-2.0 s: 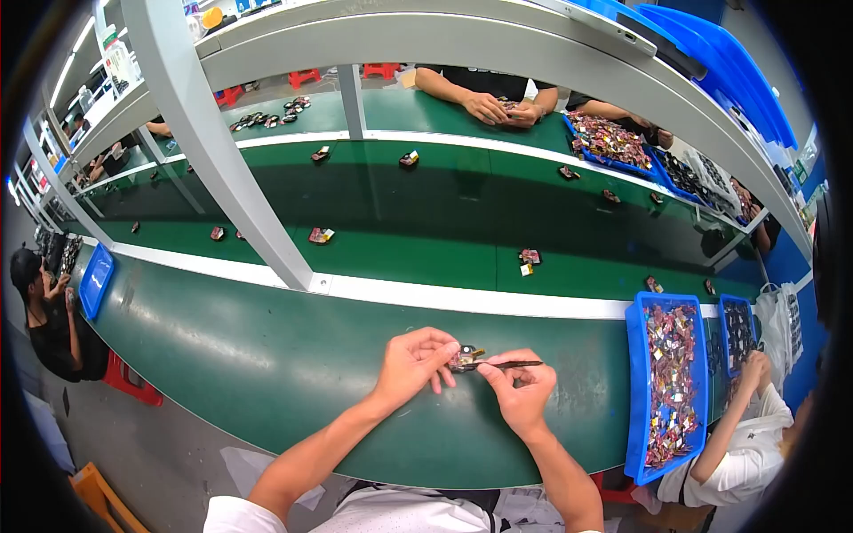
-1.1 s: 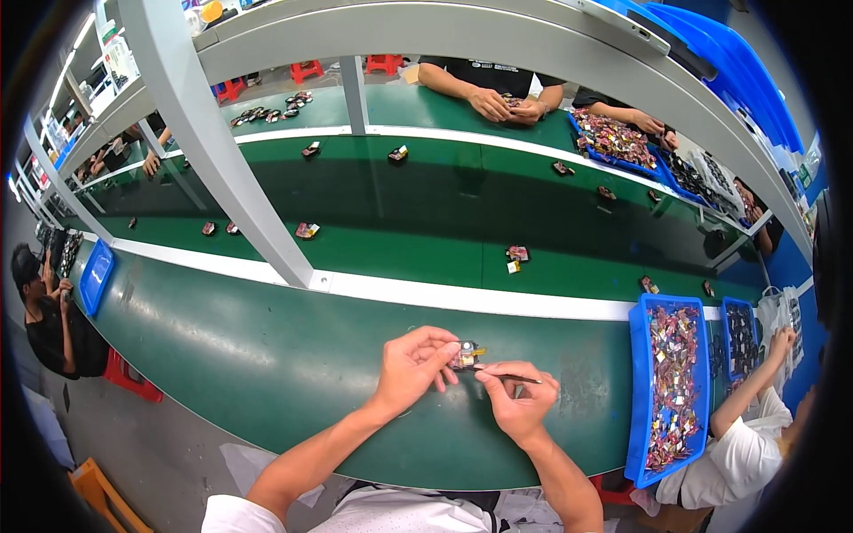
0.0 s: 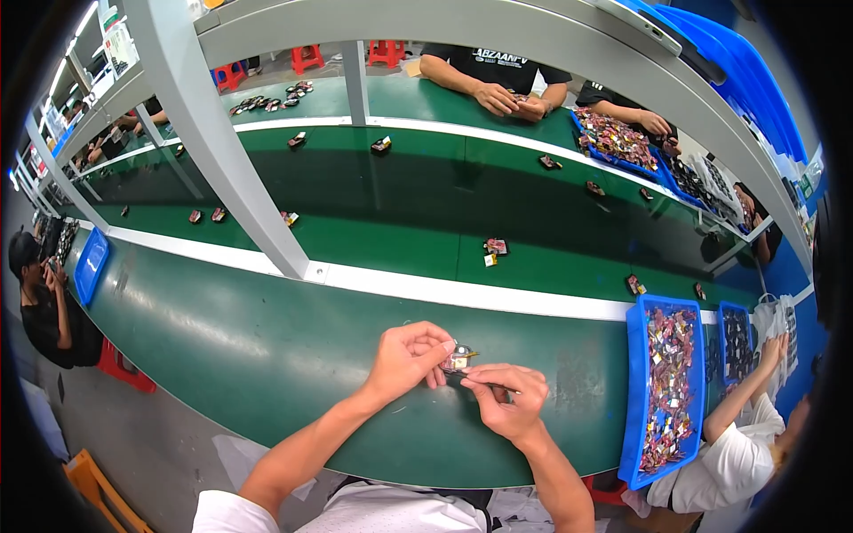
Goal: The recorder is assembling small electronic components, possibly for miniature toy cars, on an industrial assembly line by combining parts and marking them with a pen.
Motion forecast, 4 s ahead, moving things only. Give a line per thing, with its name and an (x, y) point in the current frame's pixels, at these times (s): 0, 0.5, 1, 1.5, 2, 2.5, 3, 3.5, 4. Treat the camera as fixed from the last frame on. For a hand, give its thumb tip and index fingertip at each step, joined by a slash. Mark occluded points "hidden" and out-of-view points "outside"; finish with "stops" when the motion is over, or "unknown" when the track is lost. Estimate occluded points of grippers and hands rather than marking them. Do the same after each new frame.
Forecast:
black tweezers: (490, 384) (491, 382) (501, 388) (516, 385) (522, 382) (544, 367) (537, 369) (529, 375) (542, 368)
small black electronic module: (458, 360) (482, 361) (501, 362) (547, 365) (584, 377) (555, 327) (391, 230) stops
small black electronic module: (496, 249) (496, 249) (496, 249) (496, 249) (496, 249) (496, 249) (496, 249) (463, 258) (479, 330)
right hand: (468, 377)/(475, 378) (467, 376)/(477, 375) (479, 379)/(483, 383) (498, 377)/(500, 379) (507, 374)/(509, 375) (528, 364)/(538, 363) (526, 365)/(536, 364) (516, 370)/(527, 369) (523, 369)/(533, 363)

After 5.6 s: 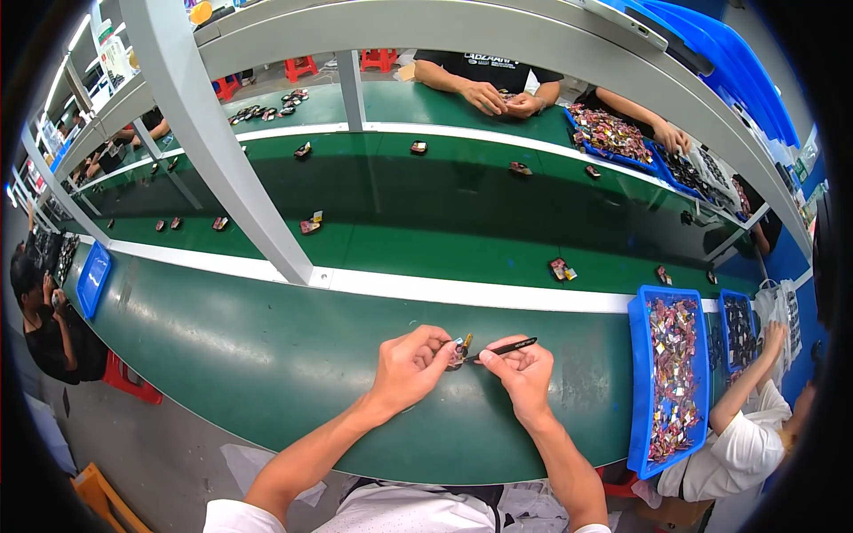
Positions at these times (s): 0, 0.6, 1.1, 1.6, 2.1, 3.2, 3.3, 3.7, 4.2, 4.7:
black tweezers: (505, 349) (508, 350) (517, 349) (515, 369) (519, 372) (521, 372) (523, 374) (504, 387) (508, 376) (513, 370)
small black electronic module: (457, 353) (462, 354) (478, 357) (489, 358) (498, 357) (525, 353) (530, 352) (531, 357) (521, 349) (484, 312)
left hand: (451, 346)/(446, 341) (451, 344)/(449, 340) (455, 349)/(464, 339) (455, 348)/(465, 337) (458, 348)/(469, 337) (471, 349)/(478, 338) (472, 349)/(479, 338) (477, 359)/(478, 343) (457, 331)/(456, 322) (428, 226)/(419, 215)
right hand: (485, 355)/(489, 348) (487, 357)/(491, 350) (494, 357)/(498, 349) (488, 367)/(496, 365) (491, 368)/(499, 365) (497, 371)/(505, 365) (498, 372)/(505, 367) (491, 378)/(491, 380) (492, 371)/(497, 368) (500, 362)/(510, 360)

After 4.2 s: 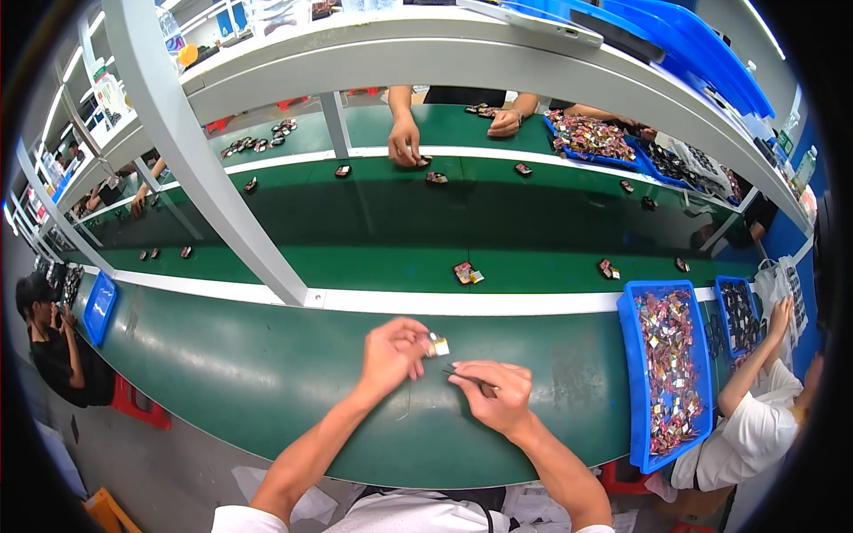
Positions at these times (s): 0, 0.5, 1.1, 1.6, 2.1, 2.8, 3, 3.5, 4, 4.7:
black tweezers: (472, 381) (475, 375) (469, 378) (474, 376) (496, 361) (496, 360) (498, 360) (500, 357) (504, 362) (511, 369)
small black electronic module: (433, 346) (389, 311) (336, 266) stops
small black electronic module: (468, 273) (468, 273) (448, 282) (420, 289) (441, 369) (451, 364) (453, 363) (460, 364) (464, 363) (469, 362)
left hand: (425, 341)/(424, 332) (394, 243)/(385, 233) (434, 271)/(430, 269) (411, 278)/(409, 279) (435, 357)/(436, 352) (449, 360)/(449, 352) stops
right hand: (456, 376)/(459, 374) (462, 367)/(470, 365) (458, 373)/(464, 371) (462, 375)/(470, 370) (477, 364)/(484, 360) stops

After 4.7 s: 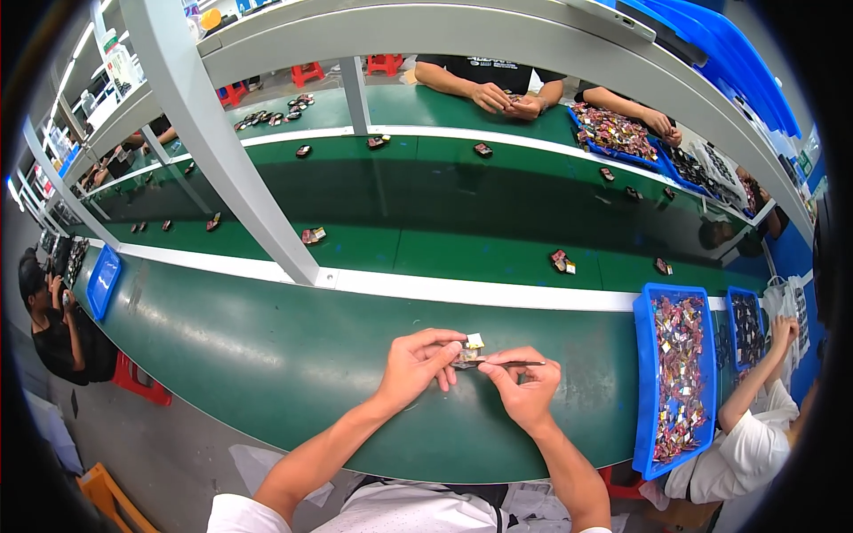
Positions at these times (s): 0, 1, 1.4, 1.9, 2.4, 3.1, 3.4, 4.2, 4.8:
black tweezers: (512, 364) (512, 366) (507, 373) (501, 384) (506, 366) (500, 362) (503, 361) (532, 349) (522, 351)
small black electronic module: (469, 353) (481, 341) (489, 340) (497, 345) (487, 320) (404, 233) stops
small black electronic module: (562, 263) (562, 263) (562, 263) (562, 263) (562, 263) (527, 259) (517, 269) (503, 357) (511, 352)
left hand: (456, 346)/(465, 339) (461, 345)/(469, 337) (465, 348)/(471, 337) (468, 353)/(471, 341) (444, 306)/(445, 298) (506, 246)/(499, 242) (496, 253)/(488, 250) (477, 343)/(477, 336) (475, 343)/(473, 334)
right hand: (484, 362)/(491, 358) (486, 365)/(495, 358) (485, 369)/(492, 368) (483, 373)/(484, 377) (489, 363)/(496, 360) (487, 359)/(495, 355) (492, 361)/(501, 356) (507, 354)/(515, 350) (503, 356)/(512, 350)

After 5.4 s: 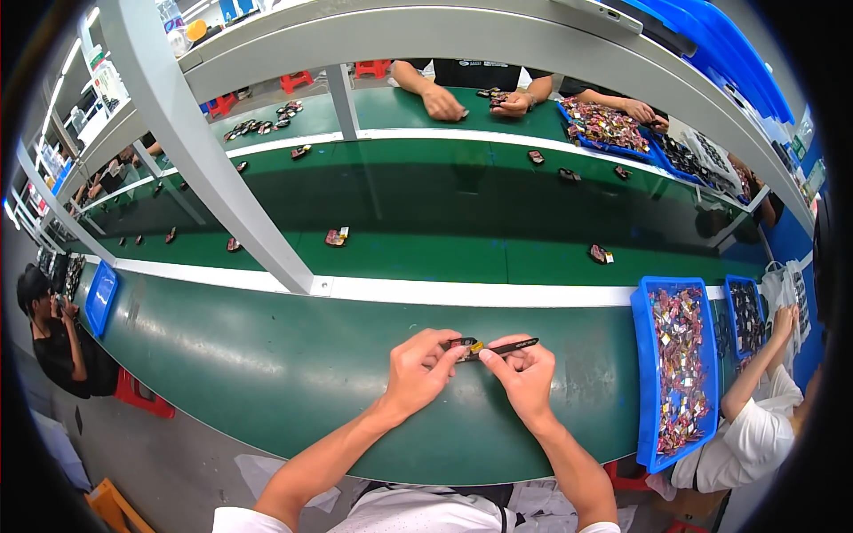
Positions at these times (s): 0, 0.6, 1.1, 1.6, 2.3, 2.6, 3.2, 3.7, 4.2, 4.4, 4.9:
black tweezers: (507, 348) (509, 351) (508, 353) (519, 345) (525, 351) (526, 357) (528, 358) (532, 352) (530, 360) (529, 366) (526, 371)
small black electronic module: (468, 349) (470, 350) (471, 351) (478, 353) (483, 353) (487, 350) stops
left hand: (460, 349)/(459, 339) (459, 348)/(458, 339) (459, 347)/(459, 338) (468, 351)/(469, 339) (472, 347)/(477, 340) (474, 347)/(476, 335) (476, 345)/(478, 336) (477, 345)/(480, 335) (481, 344)/(483, 337) stops
right hand: (486, 352)/(492, 347) (486, 353)/(493, 350) (488, 355)/(496, 350) (498, 351)/(502, 345) (500, 355)/(507, 350) (501, 357)/(507, 352) (502, 358)/(509, 352) (507, 355)/(515, 348) (504, 361)/(512, 356) (502, 364)/(509, 359) (504, 366)/(509, 366)

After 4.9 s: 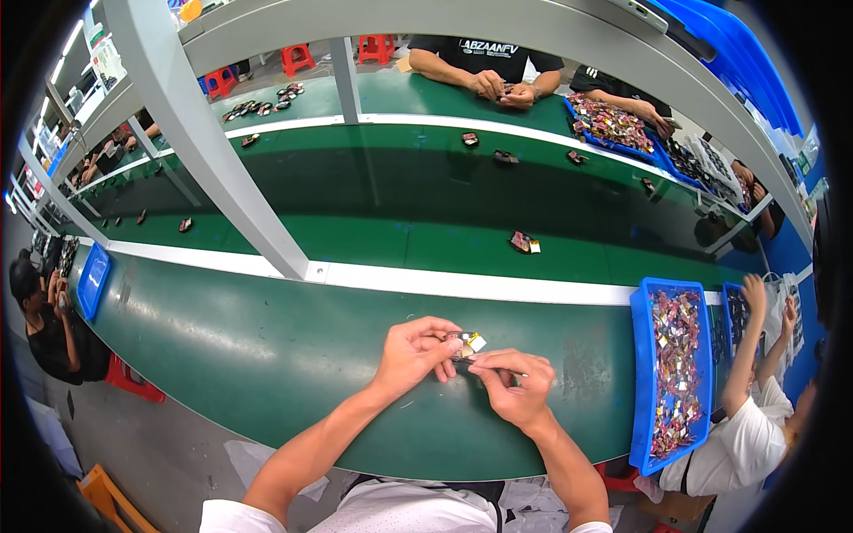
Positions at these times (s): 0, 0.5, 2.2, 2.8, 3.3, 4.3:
black tweezers: (500, 372) (492, 375) (472, 365) (482, 353) (479, 356) (475, 349)
small black electronic module: (468, 346) (462, 346) (333, 227) stops
small black electronic module: (525, 243) (525, 243) (486, 260) (443, 370) (424, 373) (405, 364)
left hand: (457, 343)/(460, 332) (457, 346)/(458, 336) (465, 241)/(455, 240) (425, 335)/(427, 329) (432, 343)/(430, 333) (429, 343)/(426, 334)
right hand: (476, 364)/(481, 365) (471, 365)/(474, 369) (459, 360)/(467, 358) (460, 358)/(467, 351) (457, 356)/(465, 351) (453, 352)/(461, 346)

